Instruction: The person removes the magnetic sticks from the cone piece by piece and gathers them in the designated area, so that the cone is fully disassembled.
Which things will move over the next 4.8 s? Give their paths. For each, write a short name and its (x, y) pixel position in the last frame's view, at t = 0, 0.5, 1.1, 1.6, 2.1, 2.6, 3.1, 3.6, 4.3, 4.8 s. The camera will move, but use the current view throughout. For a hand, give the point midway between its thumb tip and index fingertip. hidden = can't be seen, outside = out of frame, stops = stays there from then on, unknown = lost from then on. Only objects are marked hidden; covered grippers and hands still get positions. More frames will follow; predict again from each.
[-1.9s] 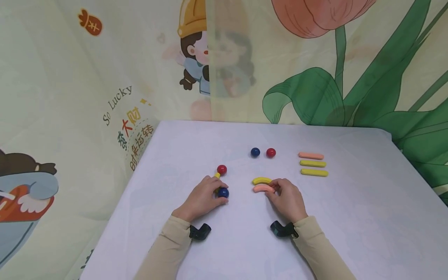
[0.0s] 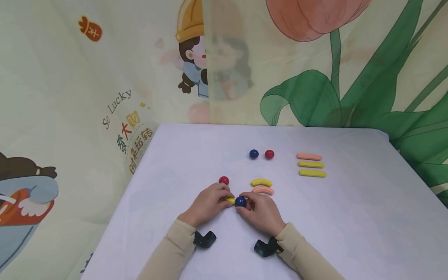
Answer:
blue magnetic ball: (241, 202) (253, 185) (254, 166) (252, 165) (250, 169) stops
red magnetic ball: (224, 181) (218, 180) (217, 180) (217, 180) (223, 183) (231, 196) (233, 202) (243, 191) (269, 169) (269, 169)
curved yellow magnetic stick: (228, 199) (224, 196) (224, 197) (224, 197) (220, 199) (219, 207) (219, 215) (218, 208) stops
left hand: (232, 202) (228, 200) (229, 201) (228, 201) (230, 204) (228, 208) (223, 206) stops
right hand: (237, 204) (250, 186) (254, 168) (252, 167) (255, 172) (229, 199) (230, 204) (241, 194) (269, 169) (268, 169)

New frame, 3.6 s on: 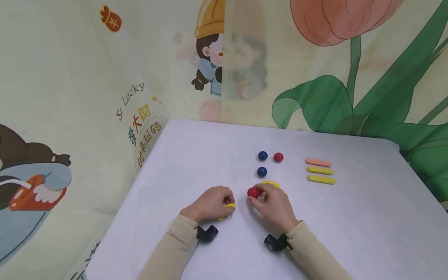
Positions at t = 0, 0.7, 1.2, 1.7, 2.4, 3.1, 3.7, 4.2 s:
red magnetic ball: (253, 193) (279, 172) stops
curved yellow magnetic stick: (227, 208) (228, 207) (228, 207) (229, 202) (229, 203) (229, 203) (258, 203) (271, 203)
left hand: (231, 209) (231, 208) (231, 208) (235, 203) (234, 196) (229, 192) stops
right hand: (251, 195) (278, 172) (278, 172) (278, 172) (264, 183) (234, 203) (263, 206) (277, 207)

